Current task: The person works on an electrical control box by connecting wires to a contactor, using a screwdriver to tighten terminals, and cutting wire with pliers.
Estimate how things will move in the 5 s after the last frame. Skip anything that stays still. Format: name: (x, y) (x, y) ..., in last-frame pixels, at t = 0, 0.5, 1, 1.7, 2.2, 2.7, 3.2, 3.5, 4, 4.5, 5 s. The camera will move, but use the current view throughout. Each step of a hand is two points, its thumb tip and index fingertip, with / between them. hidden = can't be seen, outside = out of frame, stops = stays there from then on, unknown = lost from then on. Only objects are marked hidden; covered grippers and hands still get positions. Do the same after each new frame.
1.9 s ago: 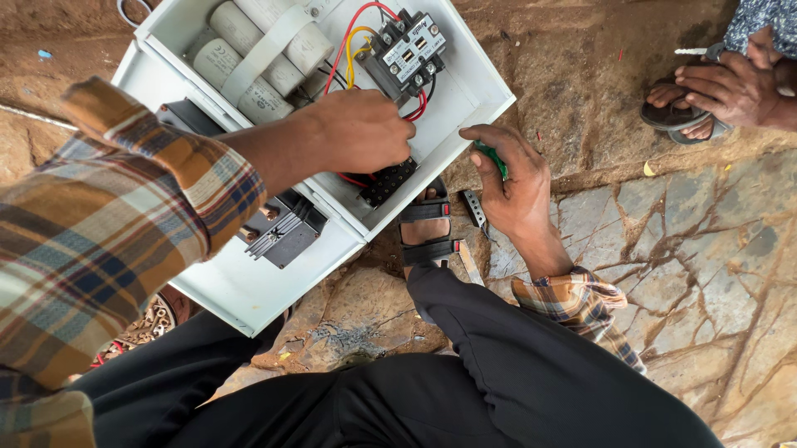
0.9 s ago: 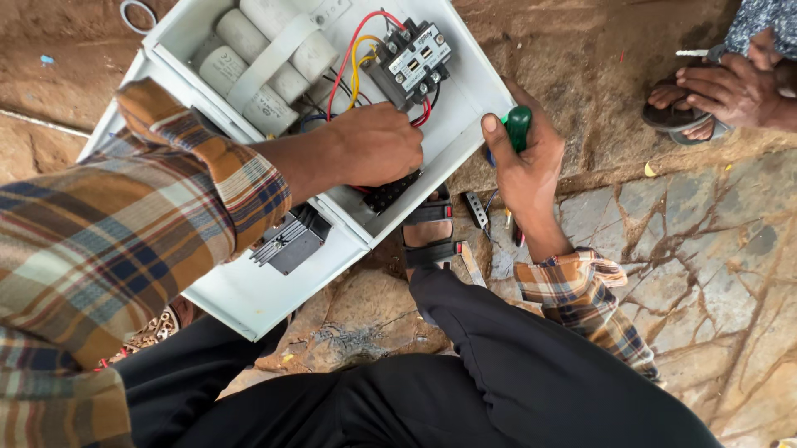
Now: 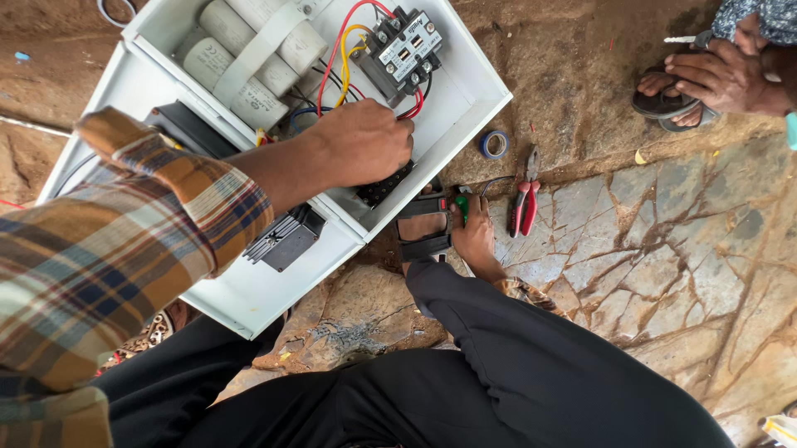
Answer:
green-handled screwdriver: (462, 208) (459, 225) stops
red-handled pliers: (527, 194) (529, 185) (521, 199) (523, 164) (509, 139) (521, 123) (551, 125) (534, 115) (445, 106) (351, 100) (373, 117)
left hand: (382, 156)/(378, 153) (384, 148)/(380, 153) (370, 136)/(370, 137) (365, 128)/(376, 133) (367, 132)/(366, 133) (366, 135)/(378, 129) (371, 130)/(373, 116) (358, 133)/(366, 116) (376, 127)/(382, 118) (375, 120)/(386, 116) (377, 120)/(385, 117)
right hand: (456, 207)/(465, 197) (510, 196)/(547, 196) (506, 214)/(522, 217) (543, 223)/(509, 171) (572, 203)/(539, 161) (558, 183)/(513, 140) (557, 192)/(543, 166) (581, 182)/(548, 138) (558, 163)/(519, 113) (502, 154)/(500, 117) (533, 164)/(522, 150)

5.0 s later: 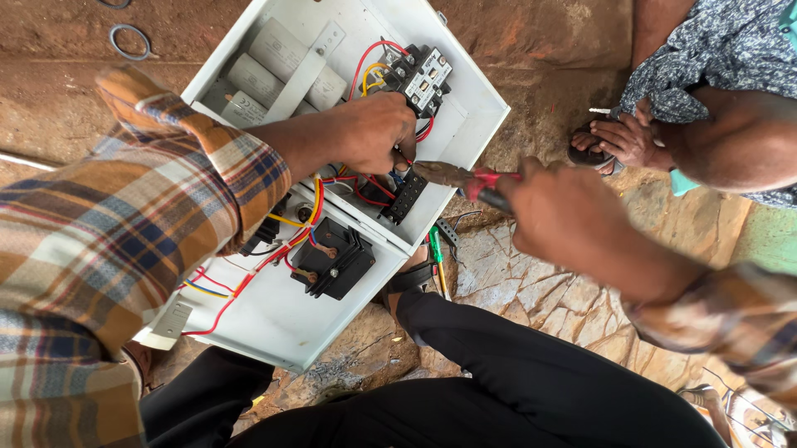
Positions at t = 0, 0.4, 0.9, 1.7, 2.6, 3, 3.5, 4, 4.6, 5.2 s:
green-handled screwdriver: (437, 254) (437, 254) (437, 254) (437, 254) (437, 254) (437, 247) (509, 224) (488, 206) (515, 194) (523, 211)
red-handled pliers: (476, 182) (510, 146) (487, 171) (488, 181) (520, 234) (504, 257) stops
white electrical control box: (319, 178) (318, 173) (317, 174) (315, 179) (321, 173) (319, 170) (311, 175) (324, 186) (319, 189) (306, 194)
left hand: (395, 165)/(400, 163) (395, 159)/(399, 153) (394, 161)/(403, 158) (393, 166)/(399, 158) (395, 173)/(405, 165) (387, 168)/(394, 163) (390, 167)/(396, 165) (411, 184)/(408, 186) (414, 192)/(408, 188) (416, 183)/(416, 184)
right hand: (539, 211)/(526, 199) (576, 178)/(549, 152) (533, 196)/(532, 174) (538, 219)/(520, 217) (494, 259)/(515, 243) (437, 257)/(446, 247) (501, 225)/(520, 209) (474, 202)/(473, 191) (507, 204)/(513, 185) (502, 208)/(583, 209)

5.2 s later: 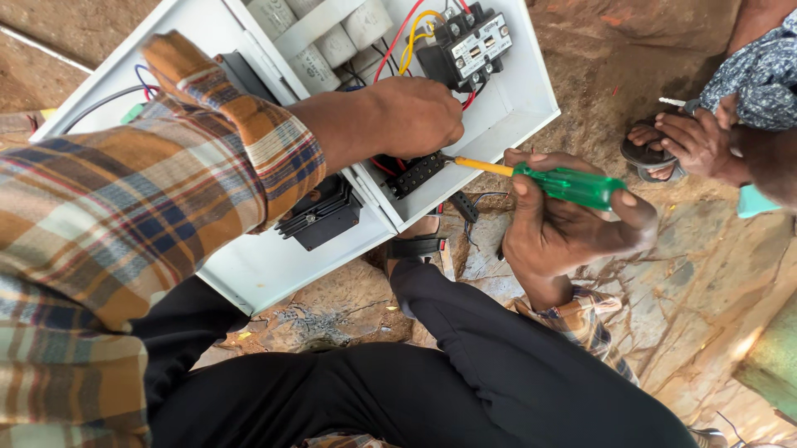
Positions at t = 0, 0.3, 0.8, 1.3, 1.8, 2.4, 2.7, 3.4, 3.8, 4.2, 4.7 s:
green-handled screwdriver: (548, 182) (545, 181) (547, 180) (535, 184) (518, 189) (523, 187) (532, 185) (536, 199) (534, 201) (538, 207) (492, 183)
white electrical control box: (311, 128) (309, 128) (310, 128) (310, 130) (310, 129) (308, 130) (312, 126) (327, 129) (327, 128) (328, 131) (321, 125)
left hand: (434, 138)/(435, 140) (435, 139)/(440, 141) (433, 140)/(438, 141) (433, 140)/(438, 139) (429, 141)/(434, 142) (433, 136)/(434, 142) (429, 154)/(431, 153) (426, 143)/(426, 146) (422, 144)/(431, 140) (434, 144)/(437, 140) (429, 138)/(443, 128)
right hand: (523, 175)/(624, 187) (537, 173)/(622, 187) (538, 172)/(622, 189) (555, 209)/(601, 200) (570, 211)/(587, 200) (561, 208)/(580, 195) (553, 209)/(577, 198) (560, 223)/(563, 217) (557, 228)/(559, 227) (549, 204)/(599, 212) (526, 204)/(559, 203)

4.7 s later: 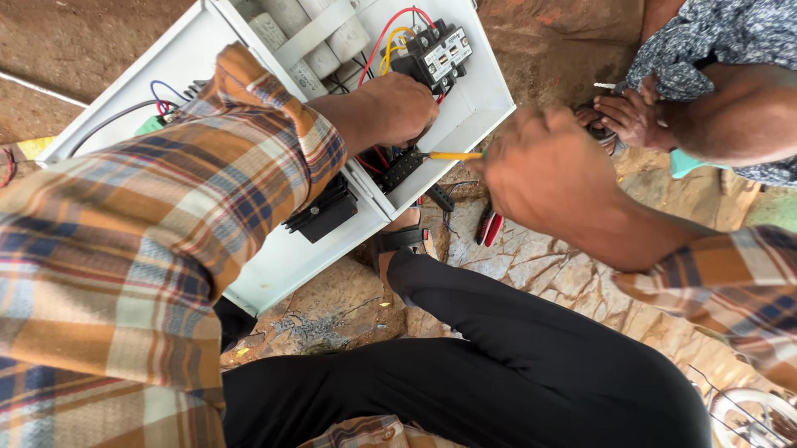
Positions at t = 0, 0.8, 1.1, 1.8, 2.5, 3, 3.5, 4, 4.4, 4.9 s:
green-handled screwdriver: (471, 156) (456, 156) (463, 157) (456, 162) (453, 161) (450, 158) (448, 155) (459, 160) (447, 156) (455, 166)
white electrical control box: (305, 131) (301, 115) (303, 114) (301, 112) (299, 112) (302, 117) (302, 114) (308, 127) (316, 117) (309, 128)
left hand: (405, 133)/(417, 123) (403, 130)/(408, 123) (406, 135)/(411, 130) (400, 135)/(398, 127) (394, 142)/(399, 141) (397, 144)/(401, 143) (400, 138)/(401, 138) (399, 135)/(406, 133) (395, 141)/(405, 136) (396, 138)/(402, 139)
right hand: (500, 172)/(527, 167) (481, 168)/(517, 161) (485, 171)/(522, 159) (481, 174)/(512, 168) (478, 172)/(507, 171) (481, 180)/(495, 164) (492, 183)/(503, 170) (487, 193)/(497, 179) (494, 176)/(497, 156) (487, 192)/(499, 170)

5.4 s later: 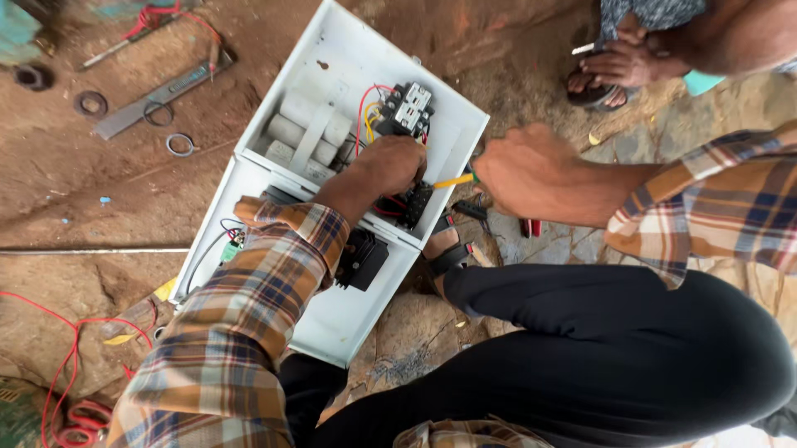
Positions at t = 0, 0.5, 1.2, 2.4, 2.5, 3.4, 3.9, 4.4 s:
white electrical control box: (327, 197) (329, 195) (329, 191) (327, 194) (327, 191) (327, 188) (309, 200) (316, 198)
left hand: (408, 176)/(413, 173) (412, 183)/(415, 180) (412, 185)/(413, 181) (409, 187)/(413, 181) (410, 184)/(415, 179) (408, 189)/(417, 177) (161, 216)/(136, 194) (120, 294)/(166, 270)
right hand: (510, 188)/(519, 180) (506, 195)/(517, 184) (506, 181)/(519, 171) (492, 202)/(508, 189) (489, 203)/(505, 190) (500, 202)/(514, 192) (465, 203)/(496, 194) (467, 203)/(489, 191)

